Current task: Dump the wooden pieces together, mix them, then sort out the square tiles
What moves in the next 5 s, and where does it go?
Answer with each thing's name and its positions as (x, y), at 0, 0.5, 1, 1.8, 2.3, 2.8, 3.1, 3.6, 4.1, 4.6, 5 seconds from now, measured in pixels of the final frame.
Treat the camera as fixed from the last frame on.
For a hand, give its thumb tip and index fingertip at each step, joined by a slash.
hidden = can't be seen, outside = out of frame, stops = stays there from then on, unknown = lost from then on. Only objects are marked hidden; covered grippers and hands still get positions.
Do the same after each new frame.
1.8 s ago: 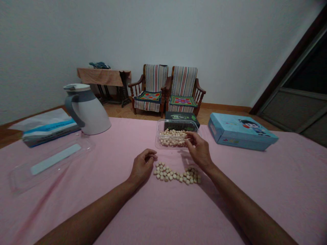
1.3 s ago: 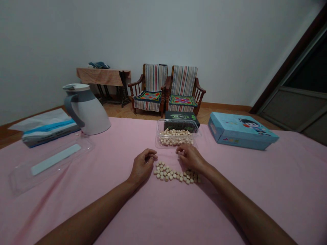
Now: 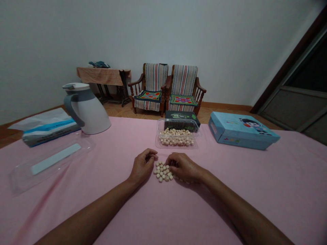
small round wooden piece: (168, 167) (174, 158) hidden hidden hidden hidden hidden hidden hidden hidden hidden
small round wooden piece: hidden hidden hidden hidden (173, 162) (176, 168) (183, 148) hidden hidden hidden hidden
right hand: (173, 168)/(166, 167) (177, 160)/(175, 159) (179, 150)/(174, 150) (190, 137)/(188, 129) (185, 142)/(179, 139) (182, 169)/(175, 169) (185, 149)/(181, 148) (182, 168)/(176, 169) (179, 167)/(174, 167) (180, 156)/(175, 157) (178, 169)/(171, 168)

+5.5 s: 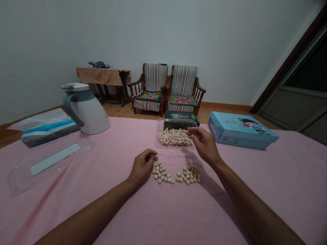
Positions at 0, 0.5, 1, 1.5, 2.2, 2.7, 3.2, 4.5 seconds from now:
right hand: (191, 136)/(188, 130) (173, 168)/(166, 166) (172, 166)/(168, 164) (189, 138)/(187, 133) (165, 167)/(163, 169) (190, 136)/(191, 131) (181, 169)/(176, 171) (188, 169)/(184, 170)

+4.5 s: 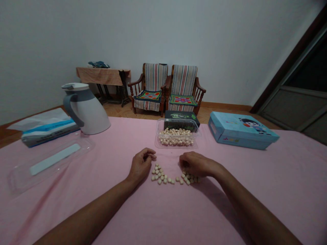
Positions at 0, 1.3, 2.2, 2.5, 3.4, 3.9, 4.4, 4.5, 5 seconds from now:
small round wooden piece: (169, 180) (169, 180) (169, 180) (169, 180) (169, 180) (186, 128) hidden hidden hidden
small round wooden piece: (173, 182) (173, 182) (172, 181) (175, 171) hidden hidden hidden hidden hidden
right hand: (188, 169)/(184, 170) (180, 172)/(175, 172) (174, 187)/(173, 178) (179, 172)/(175, 172) (172, 184)/(169, 178) (190, 138)/(189, 133) (171, 181)/(165, 180) (170, 181)/(166, 182) (187, 139)/(184, 135)

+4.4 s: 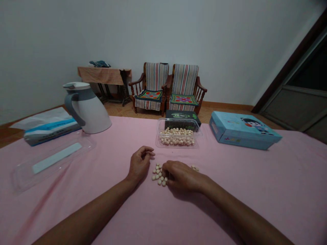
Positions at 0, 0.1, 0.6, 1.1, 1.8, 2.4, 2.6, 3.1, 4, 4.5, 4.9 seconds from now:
right hand: (171, 181)/(166, 180) (171, 181)/(166, 182) (188, 139)/(185, 134) (161, 173)/(155, 174) (177, 146)/(171, 147) (177, 151)/(173, 149) (189, 133)/(184, 126) (164, 172)/(156, 175) (177, 152)/(172, 154) (168, 170)/(164, 170) (186, 135)/(183, 130)

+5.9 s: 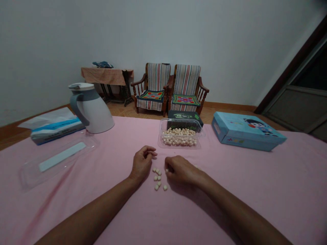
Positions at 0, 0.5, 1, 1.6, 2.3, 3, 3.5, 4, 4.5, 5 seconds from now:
small round wooden piece: (154, 170) (154, 170) (154, 170) (154, 170) (159, 161) hidden hidden hidden hidden hidden
small round wooden piece: (167, 170) (174, 144) hidden hidden hidden hidden hidden hidden hidden hidden
left hand: (152, 155)/(155, 150) (152, 155)/(155, 150) (146, 151)/(147, 146) (151, 155)/(154, 150) (159, 162)/(160, 163) (158, 172)/(163, 172) (164, 136)/(166, 134) (154, 180)/(158, 180) (168, 144)/(169, 143) (162, 186)/(160, 183)
right hand: (171, 170)/(168, 170) (176, 146)/(173, 144) (164, 174)/(161, 174) (194, 144)/(195, 151) (197, 151)/(196, 154) stops

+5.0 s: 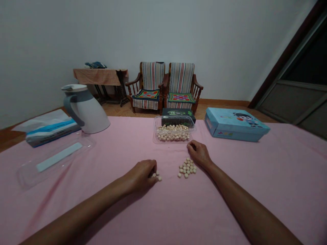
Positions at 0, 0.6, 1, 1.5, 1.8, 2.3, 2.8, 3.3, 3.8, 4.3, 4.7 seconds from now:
small round wooden piece: hidden (157, 169) (157, 169) (161, 157) hidden hidden hidden hidden hidden hidden hidden
left hand: (157, 178)/(155, 175) (163, 151)/(164, 149) (160, 165)/(163, 159) (160, 159)/(163, 158) (162, 137)/(165, 134) (161, 170)/(166, 171) (167, 162)/(169, 158) (165, 136)/(168, 134) (162, 158)/(164, 160) (159, 157)/(159, 158) (159, 157)/(160, 159)
right hand: (190, 146)/(188, 149) (190, 146)/(188, 149) (190, 146)/(188, 149) (190, 146)/(188, 149) (190, 146)/(189, 149) (190, 146)/(188, 149) (190, 146)/(188, 149) (190, 146)/(188, 149) (192, 151)/(189, 152) (187, 164)/(181, 160) (190, 137)/(187, 133)

